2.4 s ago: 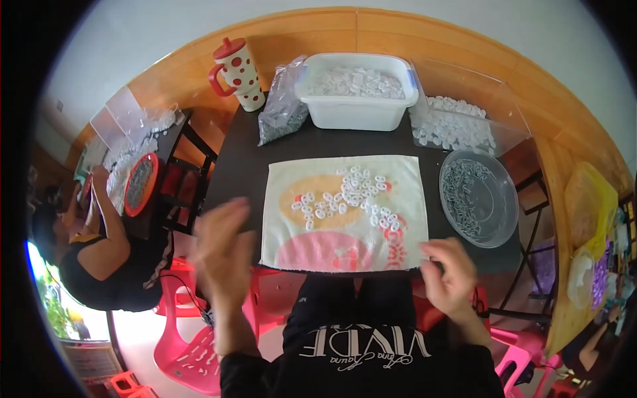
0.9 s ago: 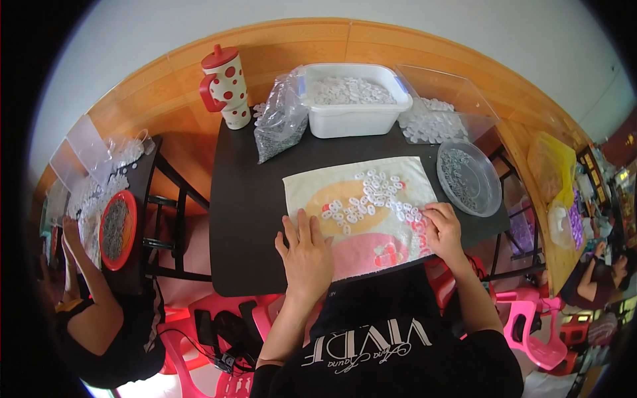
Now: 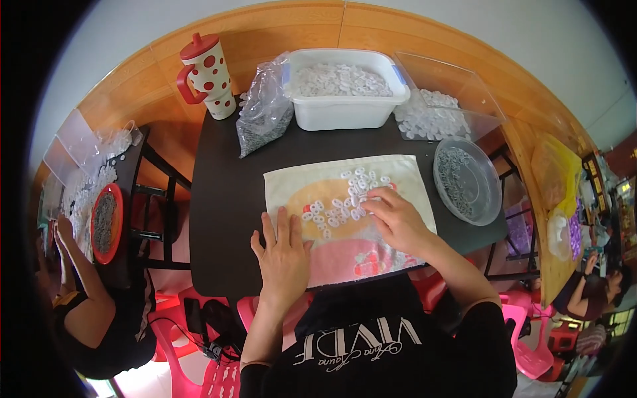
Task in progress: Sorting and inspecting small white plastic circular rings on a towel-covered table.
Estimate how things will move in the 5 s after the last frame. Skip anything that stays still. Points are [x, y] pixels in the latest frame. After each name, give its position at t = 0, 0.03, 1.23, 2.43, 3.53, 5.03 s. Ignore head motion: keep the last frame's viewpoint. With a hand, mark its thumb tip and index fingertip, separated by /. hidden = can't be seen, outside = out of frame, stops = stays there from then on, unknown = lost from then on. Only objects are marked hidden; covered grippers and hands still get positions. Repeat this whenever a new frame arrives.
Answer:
small metal spring: hidden hidden hidden hidden [459, 186] [387, 227]
left hand: [306, 245]/[292, 220] [307, 245]/[293, 220] [361, 247]/[366, 233] [361, 233]/[364, 223] [365, 238]/[370, 226] [374, 236]/[380, 226]
right hand: [383, 217]/[373, 205] [385, 215]/[374, 204] [372, 240]/[366, 231] [458, 193]/[458, 188] [463, 189]/[460, 184] [395, 232]/[391, 230]

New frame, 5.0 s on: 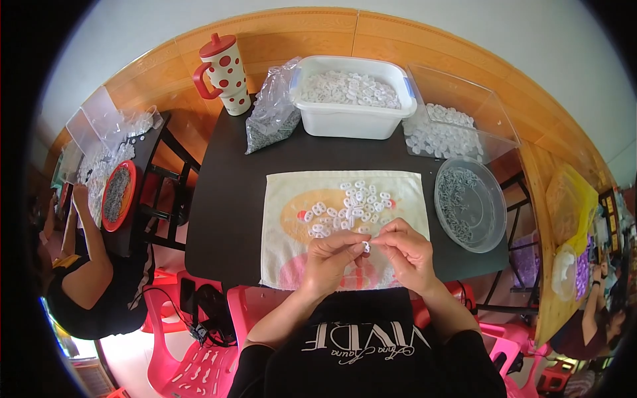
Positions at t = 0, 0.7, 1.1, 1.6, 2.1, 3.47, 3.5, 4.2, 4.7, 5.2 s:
right hand: [380, 246]/[376, 244] [382, 249]/[382, 243] [384, 251]/[383, 247] [383, 250]/[388, 248] [384, 252]/[385, 252] [384, 247]/[386, 244] [384, 247]/[385, 245] [383, 244]/[385, 241] [385, 241]/[387, 234] [382, 246]/[383, 240]

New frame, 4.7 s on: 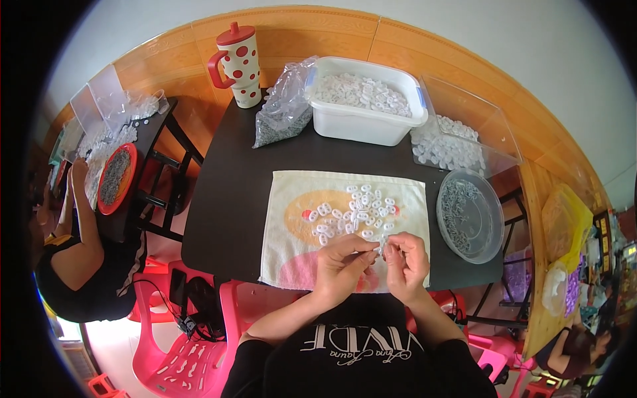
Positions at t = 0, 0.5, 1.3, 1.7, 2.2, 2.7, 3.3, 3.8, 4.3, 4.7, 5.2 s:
small white plastic insert: [378, 250] [376, 250] [376, 249] [377, 252] [376, 251] [378, 253] [380, 254] [354, 240] [359, 245] [365, 246] [367, 244]
left hand: [371, 256]/[377, 246] [371, 255]/[377, 247] [370, 255]/[376, 245] [371, 258]/[377, 249] [370, 257]/[376, 247] [372, 258]/[377, 250] [373, 260]/[379, 253] [348, 246]/[354, 233] [353, 252]/[358, 238] [360, 253]/[365, 238] [358, 240]/[365, 242]
right hand: [387, 246]/[390, 239] [384, 251]/[387, 245] [386, 249]/[388, 256] [385, 251]/[387, 254] [388, 254]/[393, 246] [385, 252]/[390, 247] [386, 250]/[389, 249] [403, 254]/[401, 251] [393, 258]/[391, 248] [393, 255]/[391, 244] [385, 247]/[381, 231]

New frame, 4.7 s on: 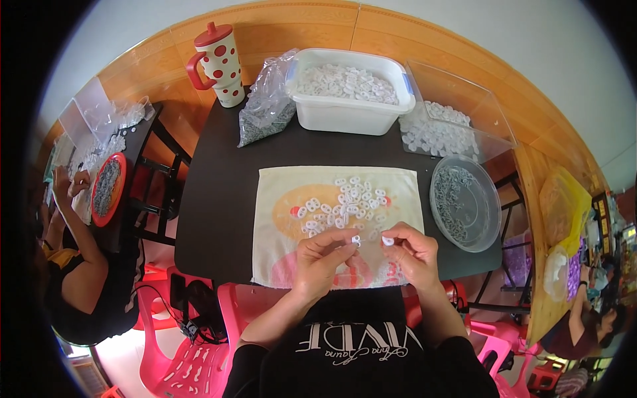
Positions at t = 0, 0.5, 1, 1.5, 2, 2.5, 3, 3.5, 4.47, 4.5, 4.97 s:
small white plastic insert: [356, 240] [359, 238] [360, 238] [358, 233] [360, 238] [362, 240] [363, 240] [360, 245] [366, 249] stops
white oval plastic ring: [388, 240] [376, 236] [372, 237] [374, 236] [374, 237] [375, 237] [368, 239] [365, 243] [369, 245] [369, 245] [368, 251]
left hand: [351, 248]/[356, 232] [350, 235]/[356, 236] [350, 234]/[356, 239] [351, 238]/[356, 234] [351, 240]/[355, 230] [354, 243]/[357, 235] [357, 244]/[360, 235] [362, 252]/[362, 234] [358, 252]/[361, 239] [358, 252]/[361, 239] [359, 255]/[363, 246]
right hand: [386, 248]/[383, 237] [378, 240]/[372, 224] [377, 241]/[373, 226] [377, 240]/[375, 227] [379, 239]/[375, 227] [380, 240]/[374, 230] [375, 242]/[368, 232] [373, 248]/[367, 238] [370, 254]/[370, 236] stops

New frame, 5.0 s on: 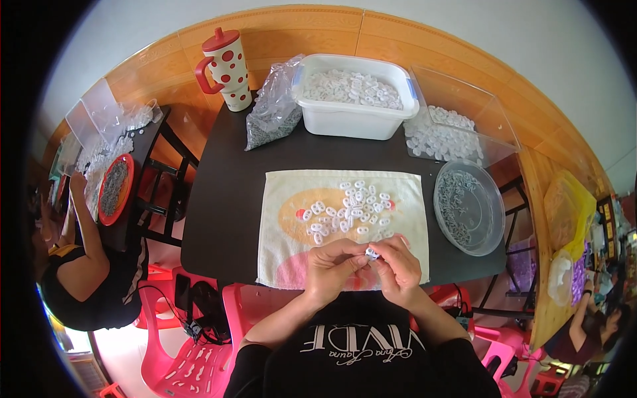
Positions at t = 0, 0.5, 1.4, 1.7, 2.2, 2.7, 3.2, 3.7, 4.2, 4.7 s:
white oval plastic ring: [372, 254] [371, 259] [467, 115] hidden hidden hidden hidden hidden hidden hidden
small metal spring: hidden hidden hidden hidden hidden hidden [448, 208] [418, 222] [372, 242] [373, 242]
left hand: [363, 257]/[367, 248] [362, 263]/[364, 255] [348, 265]/[353, 253] [351, 268]/[355, 259] [342, 256]/[345, 244] [349, 251]/[356, 241] [346, 242]/[350, 239] [357, 247]/[364, 231] [359, 249]/[362, 234] [360, 248]/[363, 237]
right hand: [373, 257]/[372, 243] [372, 259]/[373, 248] [470, 131]/[469, 120] [401, 209]/[396, 205] [367, 244]/[360, 235] [459, 211]/[459, 204] [450, 210]/[454, 210] [393, 241]/[391, 239] [378, 247]/[379, 244] [378, 246]/[380, 244]

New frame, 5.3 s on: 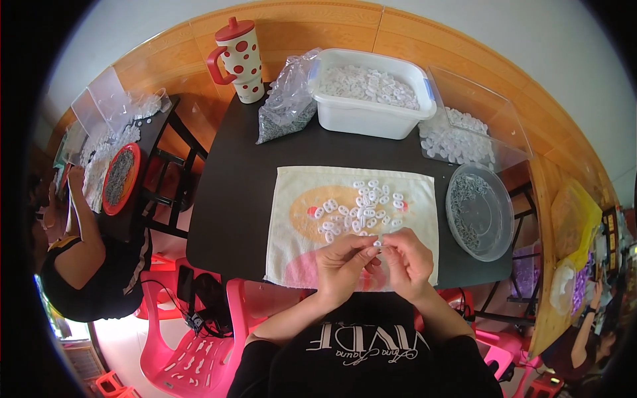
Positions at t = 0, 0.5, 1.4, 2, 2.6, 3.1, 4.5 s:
small white plastic insert: [377, 244] [377, 246] [377, 249] [376, 252] [379, 255] [360, 244] [376, 251]
left hand: [372, 250]/[375, 239] [372, 253]/[376, 239] [370, 251]/[377, 245] [370, 253]/[377, 249] [374, 257]/[381, 254] [358, 249]/[364, 242] [373, 260]/[378, 246]
right hand: [387, 248]/[386, 240] [393, 246]/[391, 237] [392, 249]/[390, 239] [388, 253]/[386, 243] [387, 251]/[389, 247] [437, 232]/[436, 227] [386, 251]/[382, 242]

